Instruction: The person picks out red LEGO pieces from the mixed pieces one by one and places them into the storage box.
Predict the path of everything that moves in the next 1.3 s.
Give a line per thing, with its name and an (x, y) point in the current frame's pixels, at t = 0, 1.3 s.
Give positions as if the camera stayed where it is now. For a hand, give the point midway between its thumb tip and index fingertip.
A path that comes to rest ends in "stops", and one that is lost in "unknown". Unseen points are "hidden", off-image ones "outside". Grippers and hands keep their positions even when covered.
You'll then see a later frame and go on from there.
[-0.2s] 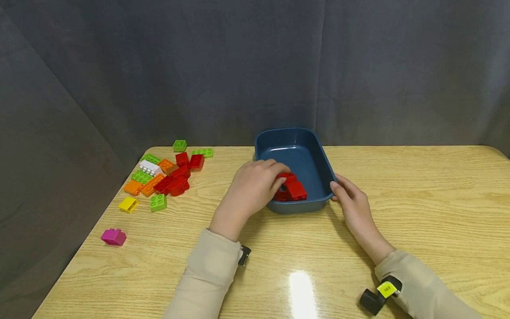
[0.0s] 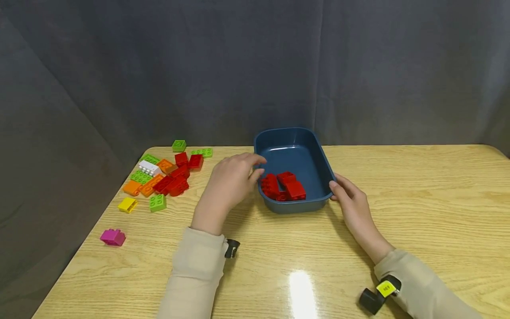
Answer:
left hand: (266, 168) (200, 169)

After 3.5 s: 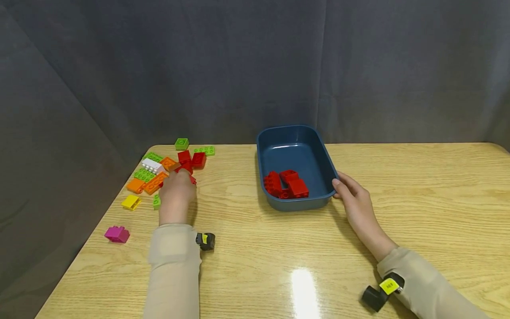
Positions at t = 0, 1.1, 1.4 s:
red LEGO brick: (192, 181) (197, 175) (199, 169)
left hand: (195, 182) (204, 173) (205, 167)

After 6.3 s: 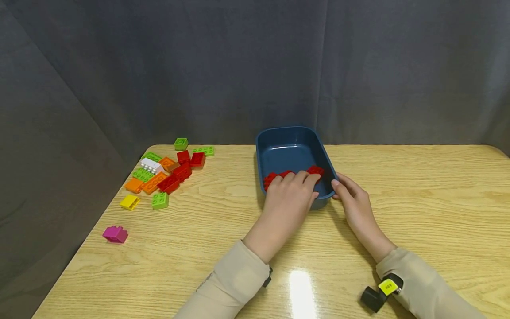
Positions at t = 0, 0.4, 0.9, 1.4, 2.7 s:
left hand: (315, 185) (309, 185) (290, 173) (268, 165) (203, 166)

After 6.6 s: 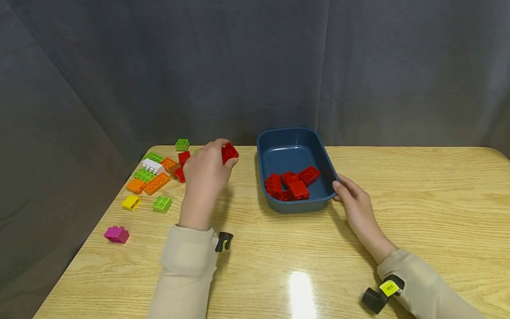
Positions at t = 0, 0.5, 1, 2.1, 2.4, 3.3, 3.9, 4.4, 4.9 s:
red LEGO brick: (229, 153) (252, 157) (277, 163) (310, 183) (316, 185) (321, 187) (316, 191) stops
left hand: (236, 152) (257, 157) (278, 164) (309, 184) (314, 184) (314, 186) (307, 185) (296, 177) (277, 168)

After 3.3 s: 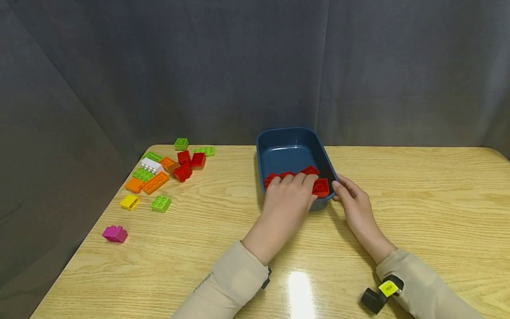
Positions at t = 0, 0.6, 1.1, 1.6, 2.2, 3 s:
left hand: (313, 186) (307, 185) (296, 176) (277, 167) (240, 159) (199, 165)

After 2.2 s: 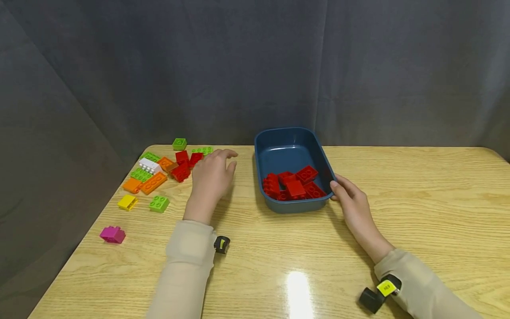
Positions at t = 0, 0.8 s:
left hand: (238, 159) (197, 165)

